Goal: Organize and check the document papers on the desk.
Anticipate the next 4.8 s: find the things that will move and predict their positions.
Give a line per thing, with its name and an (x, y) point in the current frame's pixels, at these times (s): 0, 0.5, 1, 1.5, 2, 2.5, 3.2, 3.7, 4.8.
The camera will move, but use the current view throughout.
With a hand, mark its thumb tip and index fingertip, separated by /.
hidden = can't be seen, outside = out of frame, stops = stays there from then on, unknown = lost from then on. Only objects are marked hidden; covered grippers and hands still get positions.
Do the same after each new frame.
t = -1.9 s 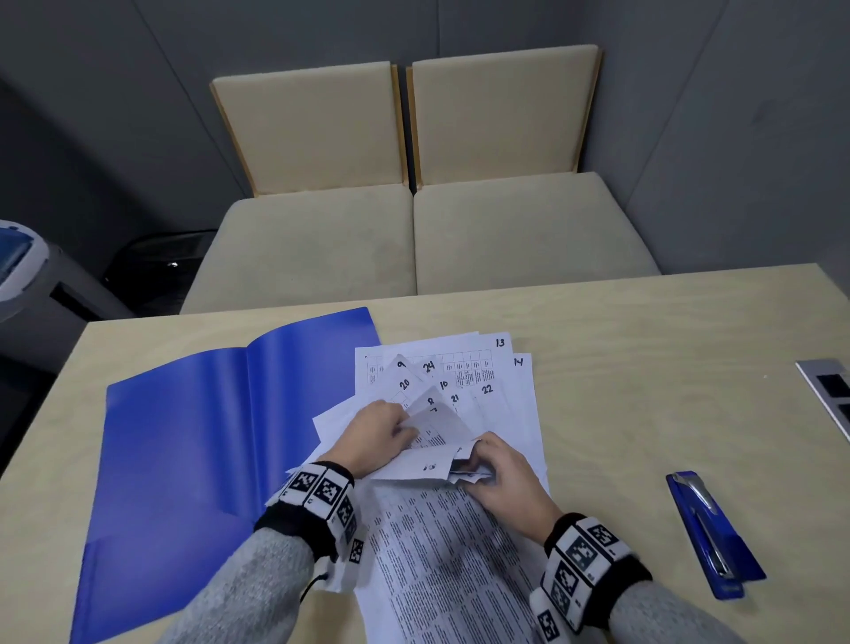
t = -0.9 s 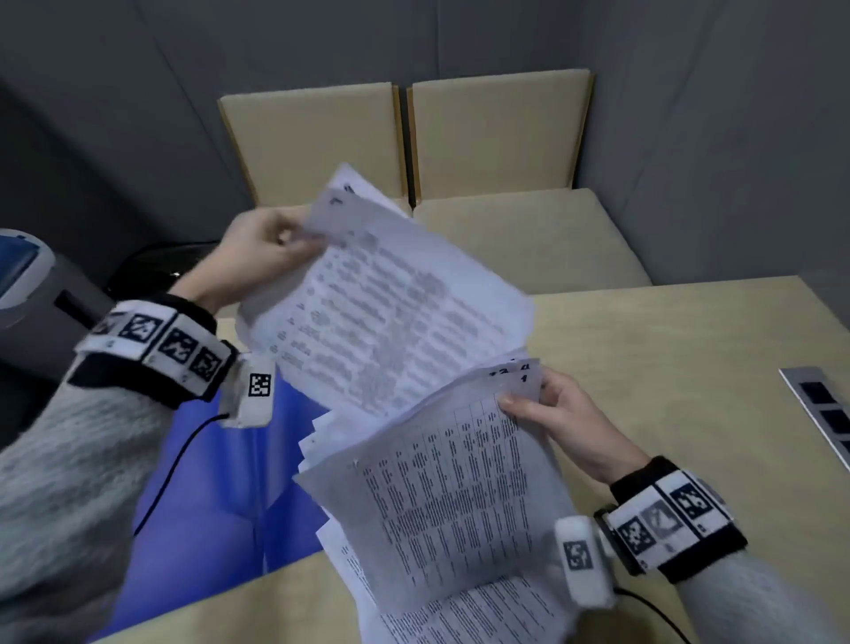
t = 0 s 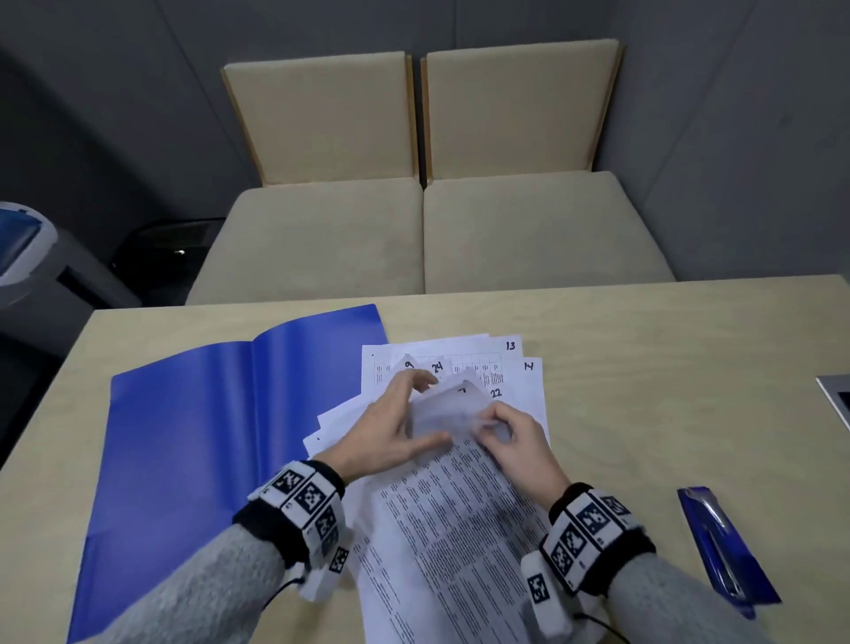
stack of printed pages topped by page 1: (458, 538) (470, 522) (475, 571) (471, 570) (471, 576) (468, 579) (467, 585) (468, 579) (465, 572)
printed sheets numbered 7 and 8: (445, 412) (450, 370) hidden hidden hidden hidden hidden hidden hidden
left hand: (453, 432)/(437, 386) (437, 396)/(436, 386) (420, 407)/(417, 410) (424, 394)/(426, 404) (443, 423)/(429, 385) (442, 457)/(454, 453) (450, 475)/(447, 420) (435, 460)/(430, 433) (438, 465)/(429, 431)
right hand: (471, 428)/(477, 432) (506, 425)/(493, 397) (510, 508)/(498, 483) (494, 491)/(491, 482) (489, 492)/(491, 495) (490, 497)/(500, 505) (491, 504)/(488, 500) (491, 500)/(487, 495) (486, 499)/(485, 494)

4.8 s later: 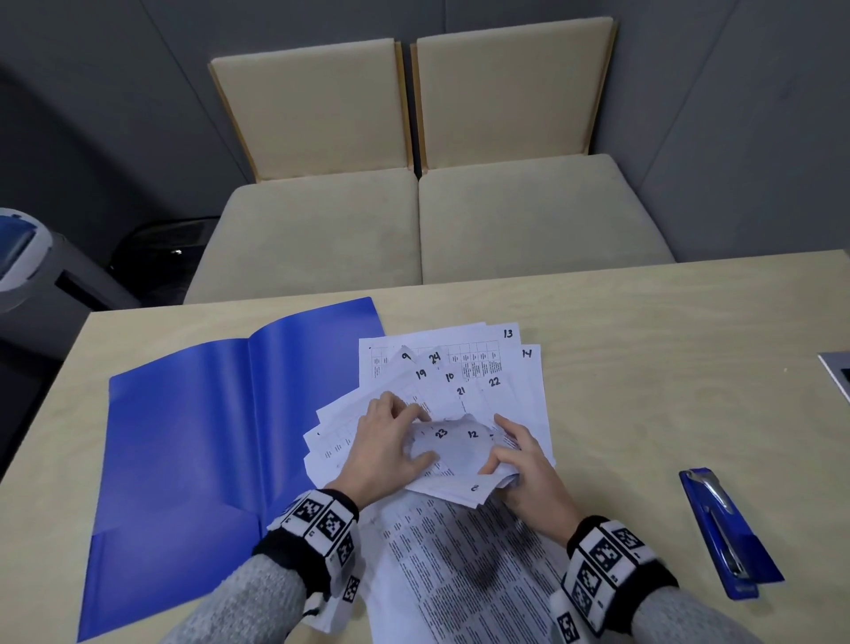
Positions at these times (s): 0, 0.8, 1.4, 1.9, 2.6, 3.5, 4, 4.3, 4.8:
stack of printed pages topped by page 1: (467, 560) (468, 564) (465, 549) (463, 547) (459, 549) (461, 543) (461, 540) (460, 541) (464, 546)
printed sheet numbered 9: (401, 363) (401, 363) (401, 363) (401, 363) (401, 363) (401, 363) (401, 363) (410, 373) (347, 260)
printed sheet numbered 11: (438, 412) (449, 428) (431, 426) hidden hidden hidden hidden hidden hidden
left hand: (437, 455)/(427, 421) (435, 462)/(444, 411) (397, 390)/(398, 379) (383, 405)/(384, 380) (398, 393)/(392, 399) (412, 407)/(408, 401) (390, 398)/(379, 371) (399, 374)/(383, 393) (256, 199)/(261, 215)
right hand: (487, 488)/(485, 482) (490, 486)/(483, 482) (470, 477)/(486, 479) (468, 475)/(481, 476) (461, 471)/(475, 472) (459, 465)/(471, 468) (464, 462)/(483, 466) (463, 461)/(484, 466) (475, 472)/(486, 473)

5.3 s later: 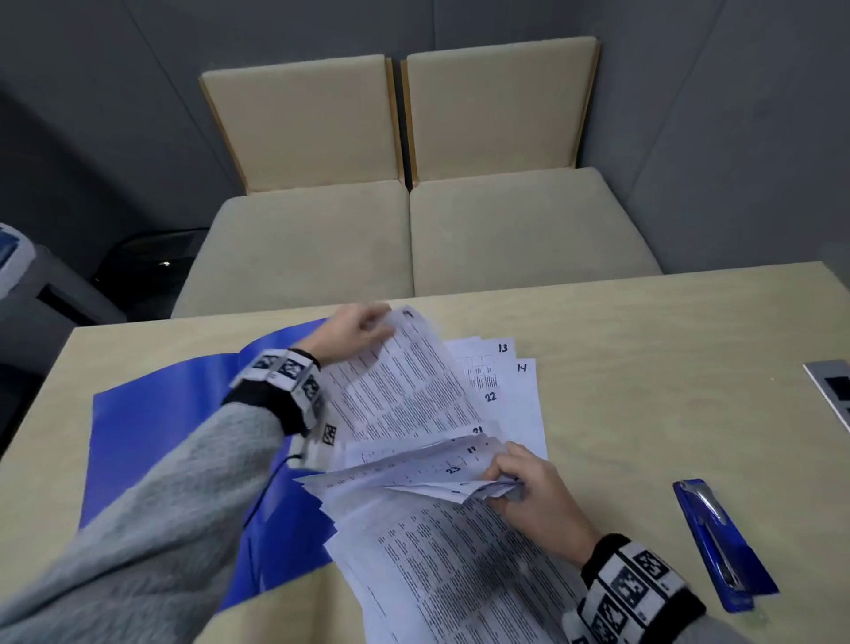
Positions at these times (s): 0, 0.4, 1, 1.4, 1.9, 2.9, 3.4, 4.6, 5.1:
stack of printed pages topped by page 1: (462, 564) (466, 566) (467, 582) (469, 580) (471, 582) (441, 576) (447, 543) (472, 562) (466, 570)
printed sheet numbered 9: (398, 382) (427, 417) (443, 426) (441, 429) (439, 430) (300, 285) (376, 346) (469, 439) (453, 451)
left hand: (399, 328)/(390, 334) (417, 393)/(420, 391) (423, 417)/(420, 420) (420, 420)/(414, 431) (424, 433)/(421, 426) (184, 282)/(201, 250) (375, 304)/(390, 180) (478, 458)/(437, 445) (459, 460)/(428, 452)
right hand: (483, 498)/(492, 498) (487, 505)/(488, 499) (482, 514)/(489, 511) (485, 505)/(488, 503) (484, 508)/(492, 509) (483, 484)/(489, 483) (487, 433)/(494, 440) (509, 455)/(495, 430) (500, 460)/(496, 454)

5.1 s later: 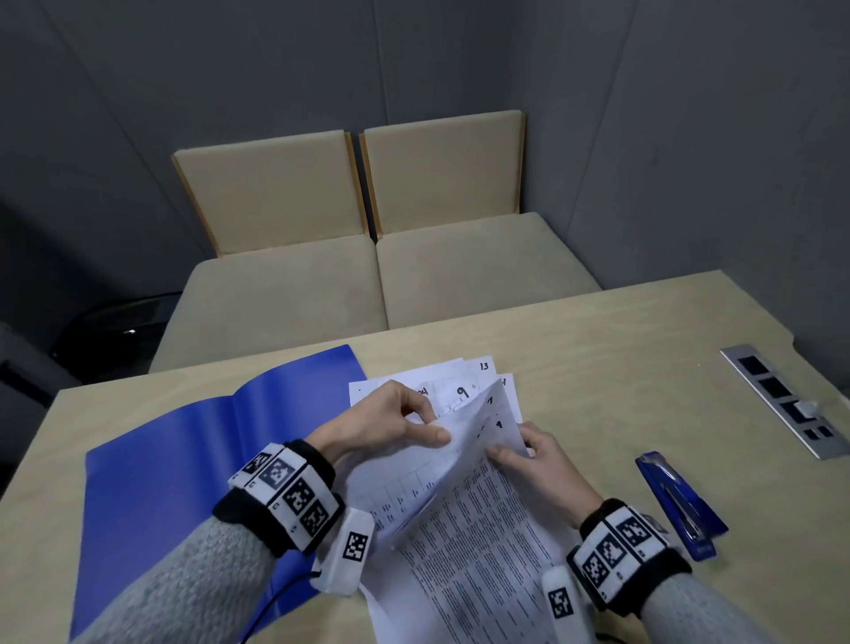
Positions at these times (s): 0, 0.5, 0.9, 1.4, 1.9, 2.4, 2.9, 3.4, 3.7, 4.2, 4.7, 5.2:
stack of printed pages topped by page 1: (471, 538) (476, 553) (474, 559) (471, 547) (471, 435) (459, 400) (449, 377) (586, 351) (617, 389) stops
printed sheet numbered 11: hidden hidden hidden hidden hidden hidden hidden (431, 443) (431, 443) (431, 443) (428, 446) (398, 439)
left hand: (455, 440)/(429, 439) (445, 417)/(432, 424) (439, 424)/(442, 407) (389, 447)/(409, 464) (404, 417)/(406, 377) (405, 405)/(382, 375) (395, 375)/(388, 351) (483, 429)/(466, 398) (451, 485)/(441, 449) (428, 471)/(412, 443) (417, 451)/(406, 463) (383, 431)/(378, 429)
right hand: (488, 445)/(484, 441) (485, 467)/(483, 459) (488, 479)/(486, 467) (513, 473)/(511, 462) (529, 408)/(525, 381) (516, 381)/(541, 352) (508, 389)/(516, 363) (637, 345)/(631, 344) (677, 375)/(686, 358) (462, 487)/(473, 444) (469, 471)/(470, 444) (462, 495)/(468, 455)

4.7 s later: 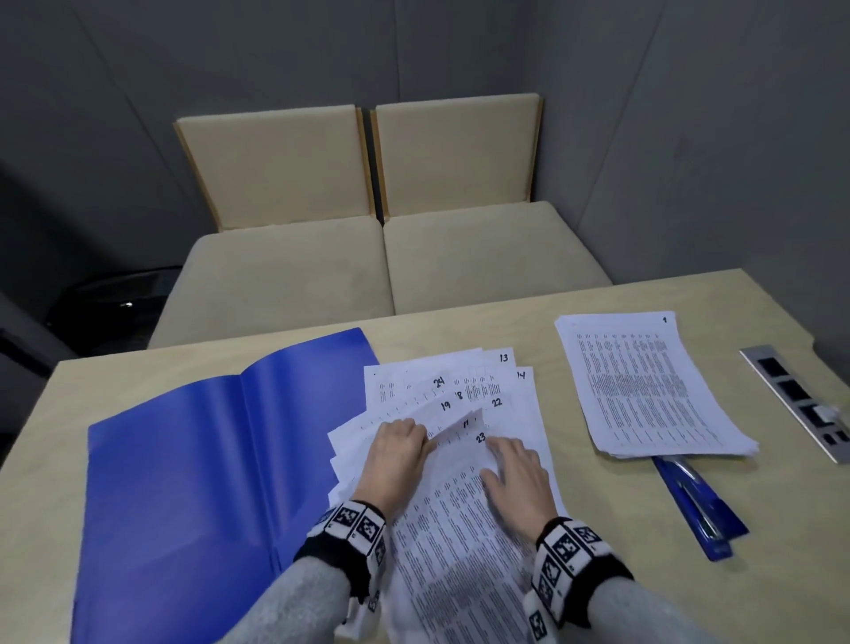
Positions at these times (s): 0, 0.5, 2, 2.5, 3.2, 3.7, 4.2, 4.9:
printed sheet numbered 11: (445, 436) (417, 428) (470, 545) (473, 547) (470, 550) (474, 558) (484, 593) (491, 604)
left hand: (433, 440)/(421, 452) (401, 419)/(396, 417) (421, 417)/(430, 418) (445, 443)/(454, 429) (414, 427)/(412, 398) (440, 433)/(435, 421) (440, 457)/(438, 433) (441, 463)/(433, 440)
right hand: (486, 463)/(486, 435) (477, 487)/(483, 447) (494, 463)/(488, 462) (493, 464)/(495, 454) (487, 464)/(487, 459) (493, 476)/(499, 479) (494, 521)/(505, 525) (500, 522)/(510, 531)

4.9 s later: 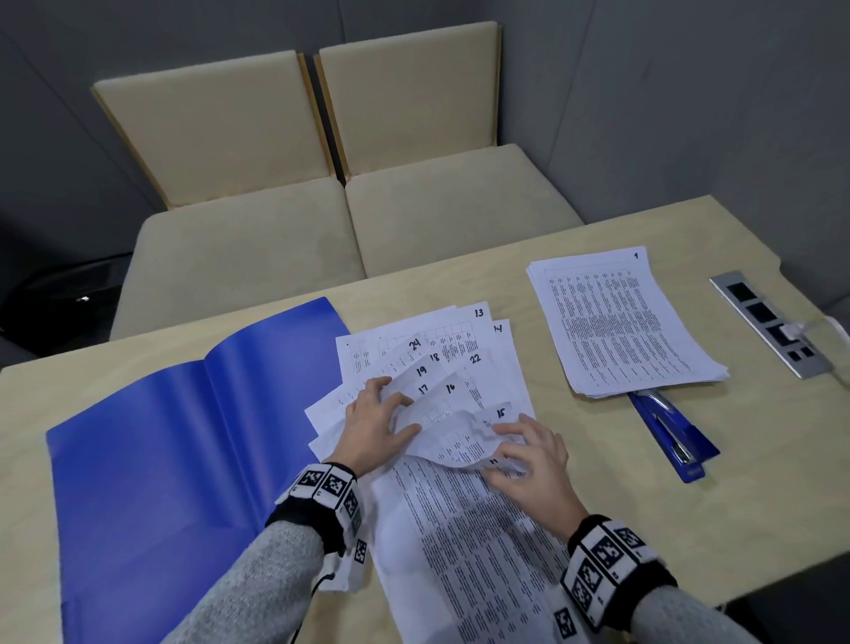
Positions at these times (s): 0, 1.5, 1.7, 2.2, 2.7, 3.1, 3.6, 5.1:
printed sheet numbered 11: (478, 551) (475, 545) (472, 544) (455, 541) (454, 497) (446, 481) (442, 471) (451, 496)
printed sheet numbered 12: hidden (470, 418) (442, 410) (348, 279) (416, 376) (426, 388) (429, 391) hidden
printed sheet numbered 13: (473, 315) (473, 315) (473, 315) (473, 315) (473, 315) (473, 315) (447, 329) (450, 409)
left hand: (420, 424)/(411, 402) (445, 413)/(439, 415) (388, 400)/(411, 383) (216, 212)/(235, 229) (405, 375)/(404, 390) (412, 422)/(412, 396) (412, 413)/(417, 403) (421, 418)/(424, 420)
right hand: (482, 473)/(492, 481) (487, 471)/(503, 477) (489, 472)/(493, 469) (482, 455)/(488, 452) (467, 390)/(459, 381) (461, 357)/(472, 351) (462, 334)/(467, 333) (501, 335)/(512, 333)

